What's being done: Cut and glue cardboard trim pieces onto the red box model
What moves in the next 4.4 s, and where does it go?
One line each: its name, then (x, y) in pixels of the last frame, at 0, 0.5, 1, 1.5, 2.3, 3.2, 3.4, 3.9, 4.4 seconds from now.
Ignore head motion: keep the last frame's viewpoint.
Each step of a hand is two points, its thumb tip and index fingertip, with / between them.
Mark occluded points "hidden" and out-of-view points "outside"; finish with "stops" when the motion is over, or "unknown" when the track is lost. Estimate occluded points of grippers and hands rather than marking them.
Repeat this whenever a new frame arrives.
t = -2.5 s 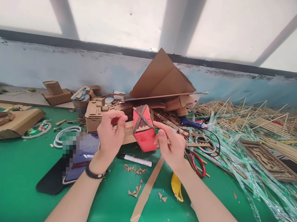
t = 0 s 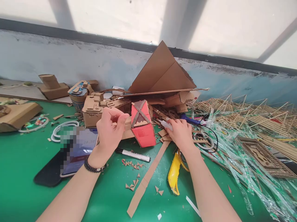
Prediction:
white whiteboard marker: (135, 155) (135, 155) (135, 154) (136, 150) hidden (154, 144) stops
black marker cap: (119, 150) (119, 150) (120, 151) (120, 144) hidden hidden hidden hidden hidden
left hand: (127, 114)/(119, 118) (124, 112)/(122, 121) (124, 110)/(118, 114) (129, 111)/(122, 114) (130, 113)/(128, 113) (127, 111)/(124, 112) (123, 111)/(120, 116) (122, 113)/(124, 114) (123, 110)/(131, 107)
right hand: (169, 127)/(168, 123) (145, 143)/(152, 151) (141, 158)/(147, 155) (144, 154)/(148, 154) (165, 118)/(164, 115) (165, 131)/(164, 132) (169, 126)/(166, 125) (159, 127)/(156, 127) (156, 134)/(153, 134)

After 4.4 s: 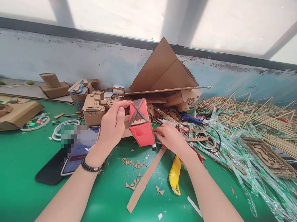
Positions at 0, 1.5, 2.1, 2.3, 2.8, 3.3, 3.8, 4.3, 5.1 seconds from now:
white whiteboard marker: (154, 142) (187, 126) (180, 141) (190, 145) (184, 115) (176, 116) (178, 118) (192, 115) (188, 120)
black marker cap: hidden (148, 128) (146, 139) (152, 143) (132, 119) (145, 125) (147, 127) (230, 128) (210, 145)
red cardboard box model: (141, 122) (140, 120) (140, 120) (140, 120) (140, 120) (140, 120) (140, 120) (140, 120) (154, 119)
left hand: (122, 108)/(131, 105) (148, 135)/(148, 114) (152, 154)/(148, 138) (154, 159)/(147, 137) (133, 124)/(133, 113) (146, 127)/(147, 122) (147, 131)/(148, 125) (116, 107)/(123, 104) (151, 130)/(154, 125)
right hand: (156, 133)/(153, 133) (180, 127)/(174, 125) (176, 135)/(161, 136) (185, 143)/(166, 139) (179, 116)/(180, 102) (177, 119)/(183, 114) (175, 121)/(182, 117) (181, 116)/(183, 106) (177, 118)/(180, 110)

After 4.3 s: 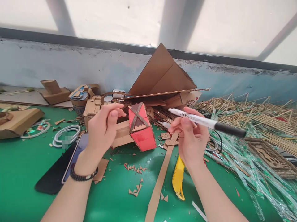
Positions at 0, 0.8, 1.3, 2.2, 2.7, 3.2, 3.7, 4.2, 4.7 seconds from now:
white whiteboard marker: (193, 118) (189, 123) (193, 141) (195, 139) (194, 138) (195, 138) (194, 138) (193, 138) (195, 132)
black marker cap: (230, 130) (215, 149) (229, 174) hidden hidden hidden hidden hidden hidden
red cardboard box model: (142, 126) (156, 123) stops
left hand: (117, 112)/(124, 109) (152, 134)/(156, 128) (148, 132)/(158, 129) (150, 133)/(160, 129) (150, 133)/(160, 129) (151, 133)/(161, 129) (152, 134)/(160, 130) stops
right hand: (182, 119)/(183, 109) (178, 121)/(180, 113) (175, 132)/(180, 125) (176, 127)/(175, 130) stops

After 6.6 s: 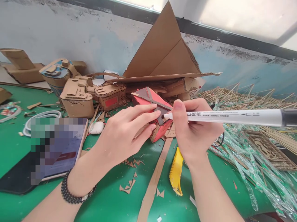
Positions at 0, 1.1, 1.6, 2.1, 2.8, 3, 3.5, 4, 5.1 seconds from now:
white whiteboard marker: (218, 117) (203, 69) (197, 85) (194, 86) (194, 85) (195, 86) (198, 85) stops
black marker cap: (290, 117) (268, 9) (251, 37) (243, 40) (241, 39) (243, 41) (246, 40) (249, 40) (250, 39)
left hand: (153, 126)/(161, 117) (159, 127)/(157, 122) (158, 132)/(164, 130) (162, 135)/(166, 127) (158, 132)/(164, 127) (158, 131)/(164, 127) (157, 131)/(164, 126) stops
right hand: (176, 102)/(174, 115) (175, 68)/(172, 94) (170, 82)/(171, 108) (165, 84)/(170, 108) (164, 88)/(171, 109) (166, 87)/(174, 109) (170, 84)/(176, 107) stops

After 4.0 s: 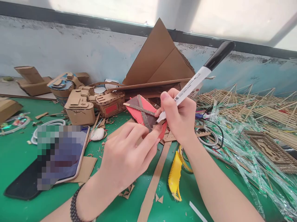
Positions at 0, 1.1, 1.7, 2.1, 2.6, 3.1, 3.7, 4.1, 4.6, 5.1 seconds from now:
white whiteboard marker: (185, 93) (185, 93) (187, 92) (190, 91) (191, 91) (192, 91) (211, 98) (194, 89) (190, 89) (189, 90)
black marker cap: (220, 55) (220, 55) (225, 55) (229, 56) (234, 52) (235, 54) (276, 96) (249, 36) (236, 43) (232, 47)
left hand: (150, 136)/(159, 129) (151, 136)/(159, 129) (152, 136)/(160, 130) (151, 136)/(159, 129) (152, 136)/(160, 129) (151, 136)/(160, 129) (150, 135)/(159, 129) (150, 134)/(161, 128) (149, 134)/(163, 124) (149, 134)/(162, 125)
right hand: (162, 93)/(169, 114) (161, 92)/(167, 113) (164, 91)/(169, 111) (166, 91)/(169, 111) (165, 92)/(171, 112) (166, 90)/(170, 110) (169, 87)/(171, 100) (159, 92)/(169, 114) (158, 95)/(169, 115) (157, 96)/(168, 115)

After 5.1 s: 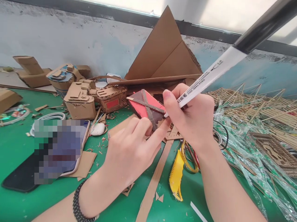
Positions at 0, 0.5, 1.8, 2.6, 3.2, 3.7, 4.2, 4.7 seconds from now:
white whiteboard marker: (202, 83) (205, 83) (207, 82) (213, 81) (213, 80) (215, 80) (220, 103) (237, 130)
black marker cap: (267, 25) (272, 27) (272, 34) (276, 36) (276, 33) (283, 32) (204, 150) (174, 180)
red cardboard box model: (149, 110) (149, 110) (150, 110) (150, 110) (150, 110) (150, 110) (152, 113) (154, 117)
left hand: (152, 131)/(167, 122) (152, 131)/(168, 121) (154, 130)/(164, 125) (154, 130)/(168, 121) (154, 130)/(168, 119) (153, 130)/(169, 118) (155, 139)/(169, 131) (183, 192)/(169, 191)
right hand: (163, 89)/(174, 111) (164, 89)/(175, 111) (168, 88)/(175, 110) (170, 87)/(173, 109) (170, 86)/(173, 109) (171, 86)/(177, 108) (203, 79)/(205, 64) (212, 89)/(216, 99)

